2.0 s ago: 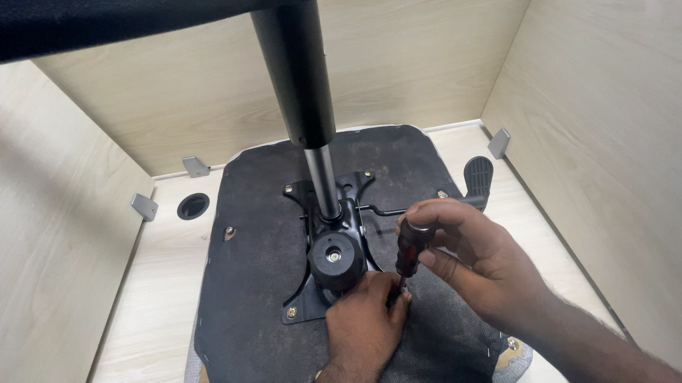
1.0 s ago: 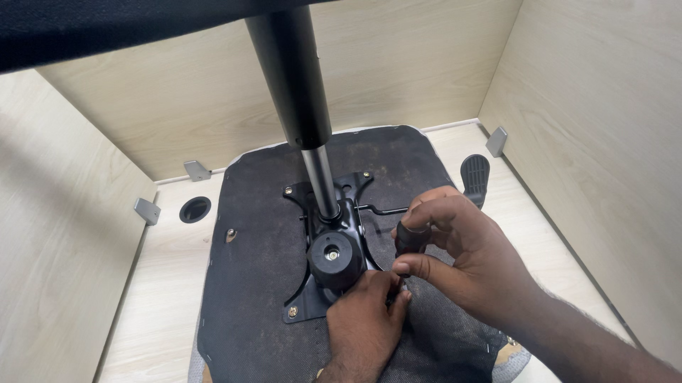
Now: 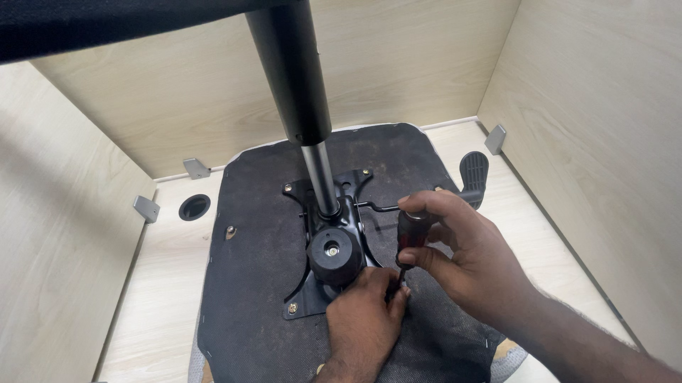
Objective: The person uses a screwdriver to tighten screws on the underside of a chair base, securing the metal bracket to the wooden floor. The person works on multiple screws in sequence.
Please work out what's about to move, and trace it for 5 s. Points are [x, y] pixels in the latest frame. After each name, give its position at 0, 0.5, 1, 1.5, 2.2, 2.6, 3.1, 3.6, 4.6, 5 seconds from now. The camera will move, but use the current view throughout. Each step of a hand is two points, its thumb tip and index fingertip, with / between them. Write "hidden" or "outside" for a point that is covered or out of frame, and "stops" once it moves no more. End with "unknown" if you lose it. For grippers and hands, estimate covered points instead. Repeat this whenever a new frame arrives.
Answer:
right hand: [404, 258]/[403, 209] [400, 261]/[402, 204] [407, 264]/[405, 212] [419, 253]/[416, 212] [427, 251]/[422, 215] [431, 243]/[433, 208] [421, 256]/[422, 209] [438, 238]/[427, 201] [431, 248]/[424, 209] [429, 249]/[417, 212]

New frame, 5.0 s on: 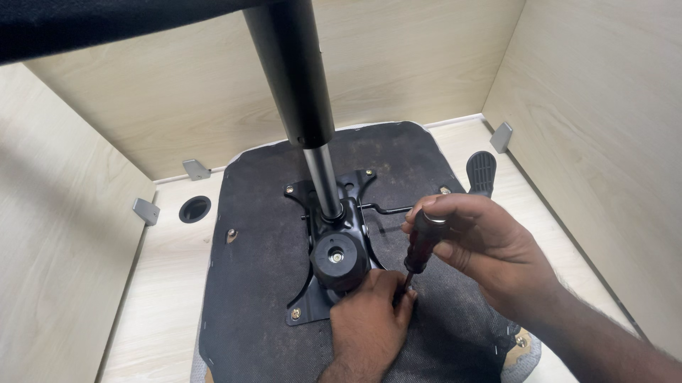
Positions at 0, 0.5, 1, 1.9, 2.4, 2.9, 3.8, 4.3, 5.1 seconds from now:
right hand: [437, 251]/[425, 212] [437, 253]/[442, 216] [429, 256]/[432, 221] [433, 257]/[420, 218] [439, 254]/[431, 219] [430, 258]/[434, 212] [431, 258]/[431, 210] [423, 267]/[428, 213] [430, 261]/[439, 211]

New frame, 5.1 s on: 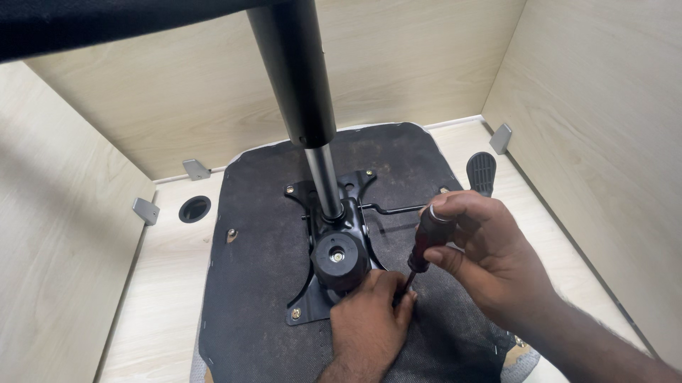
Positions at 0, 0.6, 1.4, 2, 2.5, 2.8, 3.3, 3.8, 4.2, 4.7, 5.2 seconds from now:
left hand: [411, 296]/[397, 288] [410, 296]/[397, 287] [411, 295]/[396, 289] [411, 298]/[397, 289] [410, 296]/[395, 288] [409, 297]/[398, 285] [399, 304]/[392, 283] [402, 299]/[384, 275] [407, 295]/[381, 273] [408, 309]/[394, 286] [410, 304]/[388, 278]
right hand: [429, 261]/[438, 211] [430, 264]/[441, 210] [437, 257]/[438, 203] [435, 261]/[434, 207] [441, 255]/[432, 207] [432, 259]/[432, 208] [436, 257]/[433, 208] [429, 259]/[425, 213] [430, 257]/[425, 210] [430, 267]/[429, 219] [441, 263]/[438, 219]

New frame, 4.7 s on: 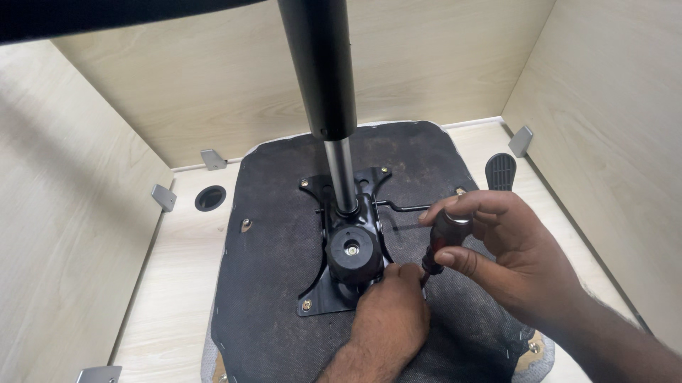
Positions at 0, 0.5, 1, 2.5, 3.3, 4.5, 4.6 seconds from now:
right hand: [447, 261]/[448, 213] [458, 258]/[457, 214] [461, 250]/[458, 206] [462, 248]/[451, 210] [458, 259]/[450, 220] stops

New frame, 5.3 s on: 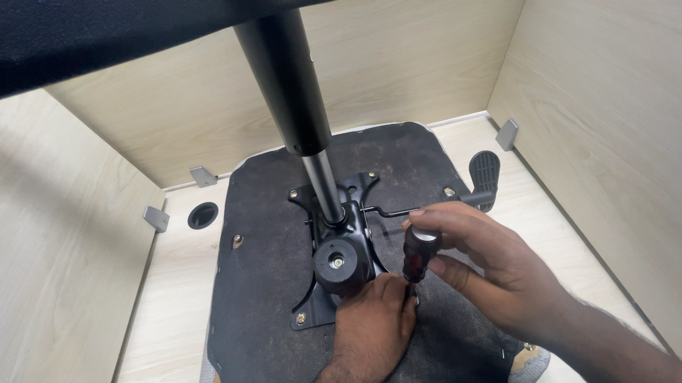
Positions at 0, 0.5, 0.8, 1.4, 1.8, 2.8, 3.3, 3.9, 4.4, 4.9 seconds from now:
right hand: [433, 265]/[410, 223] [445, 263]/[422, 222] [420, 273]/[412, 221] [434, 266]/[410, 228] [425, 277]/[419, 226] [421, 278]/[420, 232] [421, 279]/[420, 235] [435, 266]/[420, 223] [427, 270]/[415, 232] [420, 275]/[416, 234]

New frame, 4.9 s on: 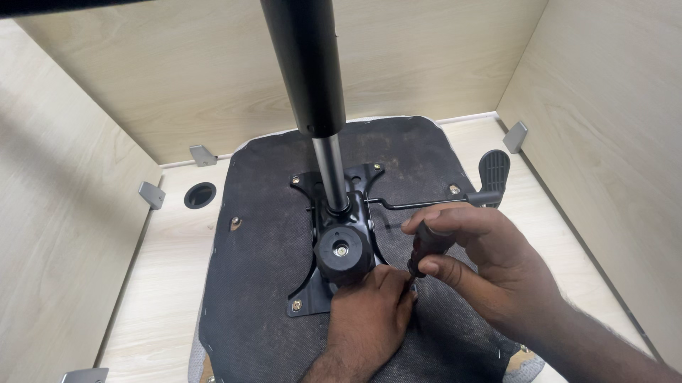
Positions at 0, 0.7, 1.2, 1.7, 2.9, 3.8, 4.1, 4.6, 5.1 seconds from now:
right hand: [430, 269]/[429, 226] [447, 262]/[437, 227] [424, 278]/[435, 219] [449, 257]/[443, 215] [443, 263]/[426, 212] [428, 269]/[427, 209] [446, 248]/[435, 199] [437, 258]/[440, 205] [462, 252]/[451, 201]

